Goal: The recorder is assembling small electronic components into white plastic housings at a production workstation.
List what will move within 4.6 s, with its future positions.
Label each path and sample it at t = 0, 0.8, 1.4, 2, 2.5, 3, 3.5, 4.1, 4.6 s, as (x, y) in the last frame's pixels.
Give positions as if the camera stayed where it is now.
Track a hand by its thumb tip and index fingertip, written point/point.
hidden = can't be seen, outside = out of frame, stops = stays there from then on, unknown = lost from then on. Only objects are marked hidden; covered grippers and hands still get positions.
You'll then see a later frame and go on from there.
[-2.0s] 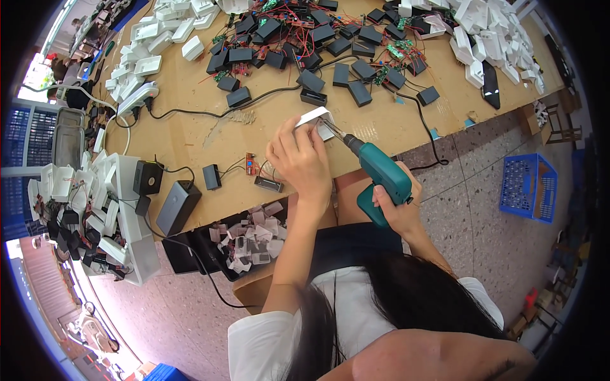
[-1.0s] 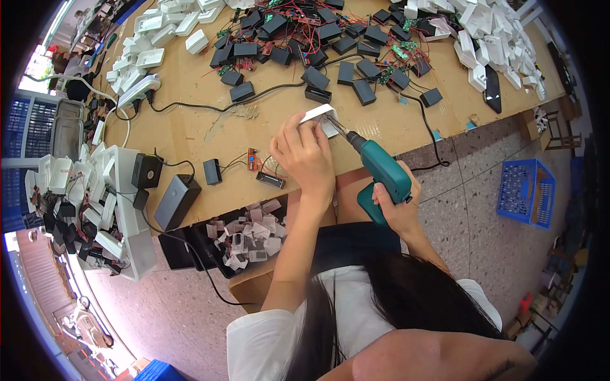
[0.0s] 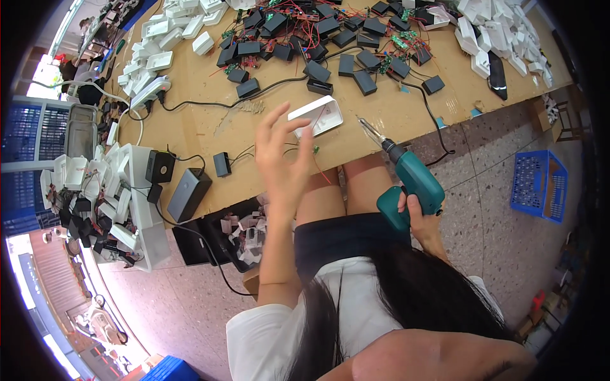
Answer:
teal soldering gun: (417, 179) (432, 182) (395, 166) (370, 149) (366, 144) (363, 144) (365, 144) (379, 152) (410, 169)
white plastic housing: (315, 116) (315, 116) (315, 109) (315, 104) (314, 102) (312, 103) (312, 104) (311, 106) (316, 109)
black battery holder with wired circuit board: (274, 166) (285, 173) (276, 164) (272, 162) (270, 160) (269, 162) (267, 163) (268, 165) (269, 173)
left hand: (309, 128)/(305, 123) (357, 151)/(356, 149) (320, 112)/(315, 110) (312, 111)/(307, 110) (308, 109)/(302, 108) (306, 110)/(300, 109) (305, 112)/(299, 112) (305, 115)/(300, 114) (313, 119)/(308, 119)
right hand: (404, 194)/(404, 186) (421, 198)/(421, 187) (385, 181)/(388, 170) (359, 165)/(368, 154) (355, 160)/(363, 149) (352, 160)/(361, 151) (354, 161)/(360, 154) (366, 167)/(369, 163) (401, 185)/(395, 176)

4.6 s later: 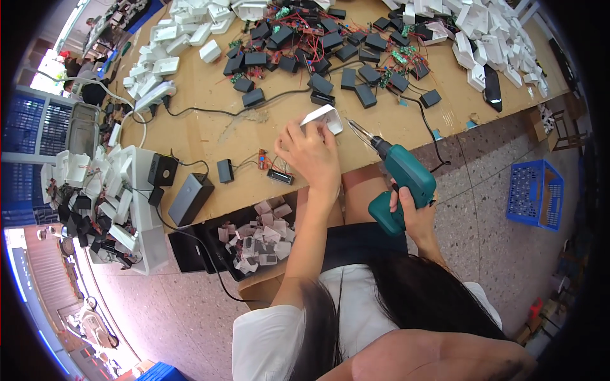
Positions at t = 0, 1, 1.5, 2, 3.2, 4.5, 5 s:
teal soldering gun: (409, 172) (444, 263) (458, 235) (491, 190) (449, 208) (426, 206) (420, 206)
white plastic housing: (323, 119) (259, 303) hidden hidden hidden hidden hidden
white plastic housing: (210, 51) (210, 51) (210, 51) (194, 59) (330, 146) (324, 138) (329, 133)
black battery holder with wired circuit board: (225, 170) (225, 170) (225, 170) (225, 170) (225, 170) (260, 172) (267, 173)
left hand: (324, 127)/(319, 127) (259, 322)/(249, 280) (263, 254)/(270, 229) (210, 36)/(203, 20) (292, 183)/(288, 177) (322, 158)/(319, 154) (327, 145)/(323, 143)
right hand: (401, 187)/(395, 180) (431, 278)/(426, 266) (446, 252)/(439, 237) (482, 206)/(476, 194) (436, 221)/(431, 212) (410, 222)/(413, 214) (406, 222)/(408, 212)

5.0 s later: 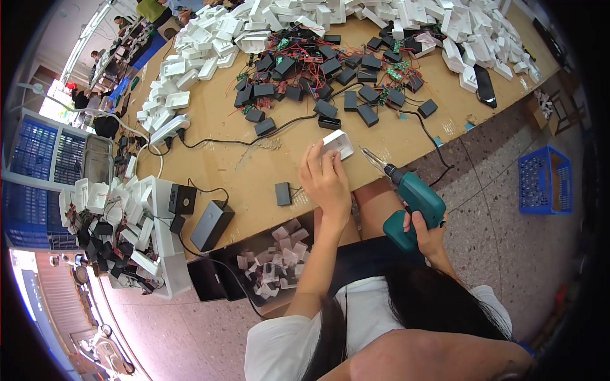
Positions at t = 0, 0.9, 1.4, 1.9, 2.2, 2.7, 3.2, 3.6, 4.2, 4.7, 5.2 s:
teal soldering gun: (419, 196) (393, 183) (380, 179) (371, 180) (369, 181) (369, 184) (388, 195) (399, 197) (414, 198) (421, 204) (406, 197)
left hand: (335, 156)/(332, 155) (336, 148)/(334, 147) (329, 148)/(327, 147) (324, 149)/(321, 147) (322, 150)/(319, 148) (322, 152)/(319, 150) (324, 152)/(321, 150) (329, 154)/(326, 150) (341, 190)/(341, 182) (347, 174)/(344, 172) (339, 155)/(336, 154)
right hand: (409, 211)/(410, 202) (385, 197)/(391, 188) (371, 193)/(378, 184) (367, 191)/(370, 186) (364, 194)/(367, 189) (360, 199)/(367, 192) (377, 208)/(380, 203) (387, 210)/(389, 206) (403, 212)/(403, 206) (409, 218)/(410, 209) (398, 212)/(399, 205)

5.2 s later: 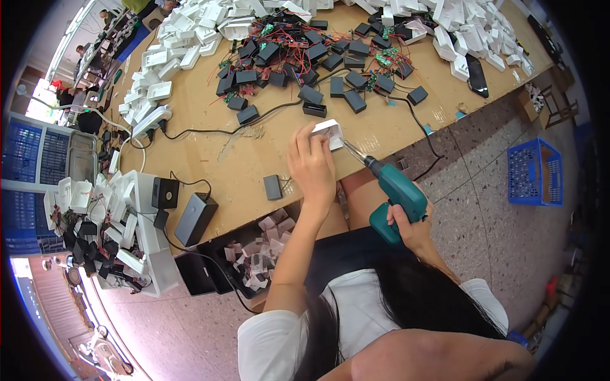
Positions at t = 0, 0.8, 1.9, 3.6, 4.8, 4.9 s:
teal soldering gun: (400, 190) (372, 173) (368, 176) (388, 287) (419, 87) (424, 88)
white plastic housing: (327, 133) (323, 130) (319, 134) (281, 298) hidden hidden
white plastic housing: (158, 90) (158, 90) (158, 90) hidden (152, 66) (155, 64)
left hand: (326, 142)/(322, 141) (320, 138)/(316, 136) (317, 142)/(312, 140) (281, 307)/(266, 286) (162, 61)/(158, 61) (161, 57)/(158, 62)
right hand: (391, 205)/(392, 198) (368, 185)/(371, 181) (357, 193)/(368, 191) (376, 299)/(372, 280) (413, 97)/(404, 95) (415, 96)/(405, 93)

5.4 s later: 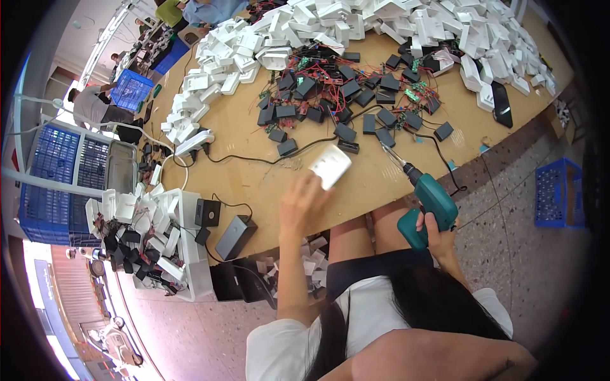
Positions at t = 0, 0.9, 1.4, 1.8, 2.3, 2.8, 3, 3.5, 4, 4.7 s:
teal soldering gun: (435, 198) (459, 204) (462, 220) (440, 227) (420, 236) (379, 227) (371, 225) (366, 223) (360, 226) (358, 230)
white plastic housing: (330, 167) (347, 186) (347, 186) (347, 186) (344, 185) (342, 180) (340, 180) (340, 178) (342, 179) hidden
black battery holder with wired circuit board: hidden hidden (290, 144) (283, 230) (292, 218) (289, 212) (283, 212) (280, 212) (278, 214) hidden
left hand: (326, 189)/(317, 179) (356, 98)/(344, 95) (257, 123)/(256, 121) (326, 211)/(324, 210) (343, 199)/(340, 200) (335, 193)/(331, 193) (329, 193)/(326, 194) (324, 194)/(321, 194) (321, 196)/(319, 196) unknown
right hand: (423, 211)/(424, 207) (447, 216)/(450, 210) (450, 232)/(452, 223) (426, 239)/(428, 230) (409, 247)/(411, 236) (375, 238)/(378, 229) (366, 235)/(369, 226) (361, 231)/(364, 226) (354, 236)/(358, 230) (353, 239)/(356, 234)

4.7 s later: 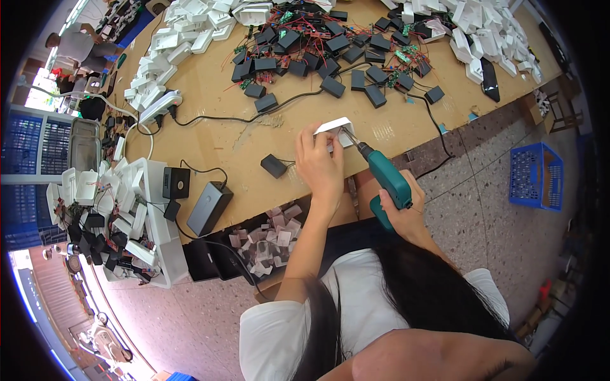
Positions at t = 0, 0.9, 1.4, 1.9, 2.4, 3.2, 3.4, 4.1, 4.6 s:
teal soldering gun: (388, 177) (400, 187) (465, 251) (537, 276) (530, 263) (477, 234) (439, 242) (427, 206) (385, 205)
white plastic housing: hidden (333, 131) (335, 143) (331, 145) (331, 145) (331, 145) (331, 145) (331, 145) (330, 136)
black battery holder with wired circuit board: hidden (267, 171) (276, 231) (398, 281) (443, 288) (364, 269) (264, 269) (263, 194) (264, 181)
right hand: (382, 189)/(386, 183) (389, 205)/(394, 192) (450, 275)/(456, 251) (529, 287)/(534, 277) (515, 290)/(524, 261) (455, 256)/(471, 238) (403, 266)/(409, 252) (405, 222)/(400, 209) (376, 219)/(378, 206)

